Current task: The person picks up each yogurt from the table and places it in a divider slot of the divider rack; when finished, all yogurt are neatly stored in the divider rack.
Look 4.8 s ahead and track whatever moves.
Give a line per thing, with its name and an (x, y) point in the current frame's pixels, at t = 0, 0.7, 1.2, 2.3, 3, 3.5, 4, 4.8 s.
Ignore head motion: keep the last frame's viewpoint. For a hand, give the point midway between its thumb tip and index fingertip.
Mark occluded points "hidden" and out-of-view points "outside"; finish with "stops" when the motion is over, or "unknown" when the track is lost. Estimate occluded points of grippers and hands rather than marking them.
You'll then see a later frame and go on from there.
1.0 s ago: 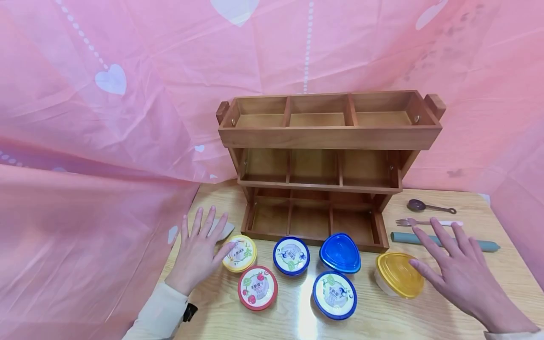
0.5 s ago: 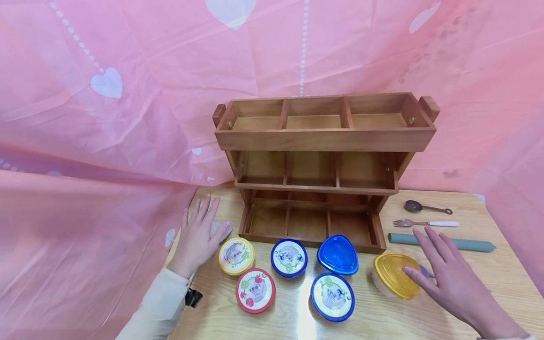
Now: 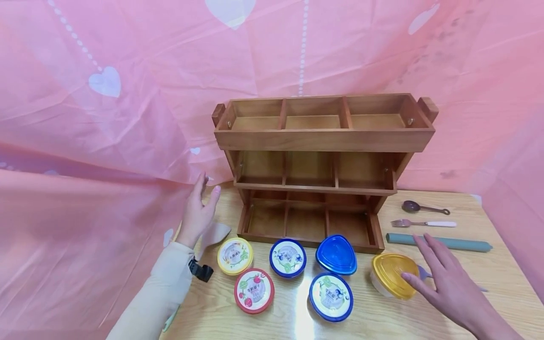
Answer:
yogurt cup with yellow triangular lid: (395, 276) (395, 276) (395, 276) (395, 276) (393, 274) (393, 274) (395, 273) (389, 237)
left hand: (219, 179) (229, 162) (242, 156) (247, 161) stops
right hand: (419, 254) (418, 259) (422, 260) (413, 270) (410, 270) (409, 271) (411, 270) (404, 233)

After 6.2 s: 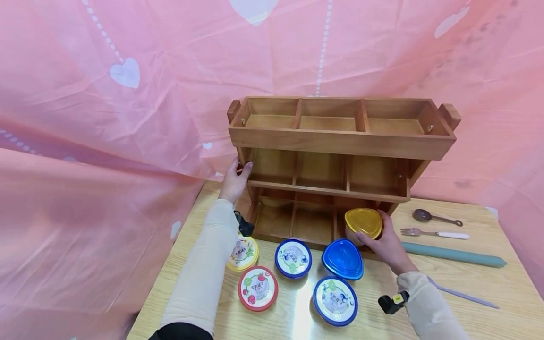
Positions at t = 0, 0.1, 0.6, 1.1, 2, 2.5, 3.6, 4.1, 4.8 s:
right hand: (377, 220) (377, 220) (382, 219) (402, 225) (380, 259) (365, 259) (353, 252) (352, 251) (359, 249)

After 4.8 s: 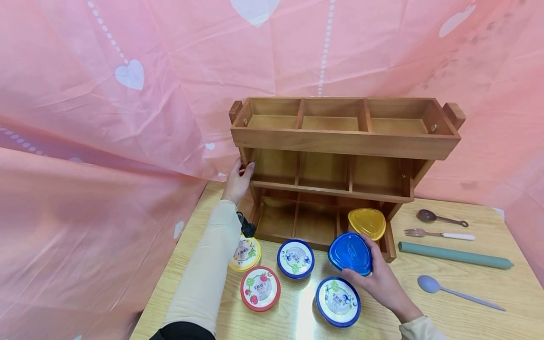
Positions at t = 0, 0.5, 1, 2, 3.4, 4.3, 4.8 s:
yogurt cup with blue triangular lid: (350, 254) (350, 243) (333, 225) (319, 215) (315, 217) stops
right hand: (362, 249) (361, 238) (347, 221) (331, 210) (327, 213) (339, 244) (352, 274)

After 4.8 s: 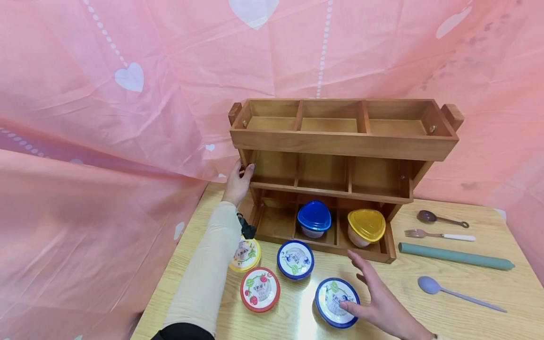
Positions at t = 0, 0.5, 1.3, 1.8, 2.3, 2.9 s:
round blueberry yogurt cup with blue rim: (337, 302) (337, 302) (336, 301) (337, 301) (340, 289) (322, 265)
right hand: (351, 275) (350, 289) (346, 296) (345, 297) (350, 285) (332, 263)

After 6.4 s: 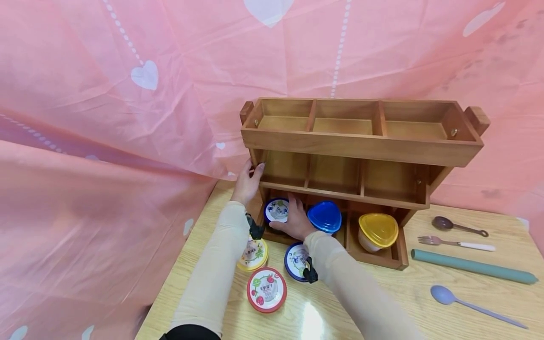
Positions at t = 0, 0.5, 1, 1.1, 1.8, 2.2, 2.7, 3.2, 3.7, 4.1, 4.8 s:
round blueberry yogurt cup with blue rim: (300, 263) (300, 263) (300, 263) (300, 263) (300, 263) (300, 263) (300, 263) (304, 261) (302, 261) (307, 261) (344, 233)
right hand: (288, 206) (286, 215) (295, 221) (299, 223) (323, 248) (327, 260) (325, 263) (318, 261) (314, 260) (319, 261) (358, 235)

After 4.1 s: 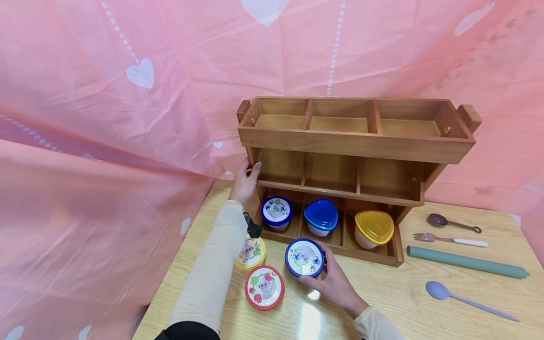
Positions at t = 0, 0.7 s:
round blueberry yogurt cup with blue rim: (304, 259) (341, 229)
right hand: (316, 258) (355, 232)

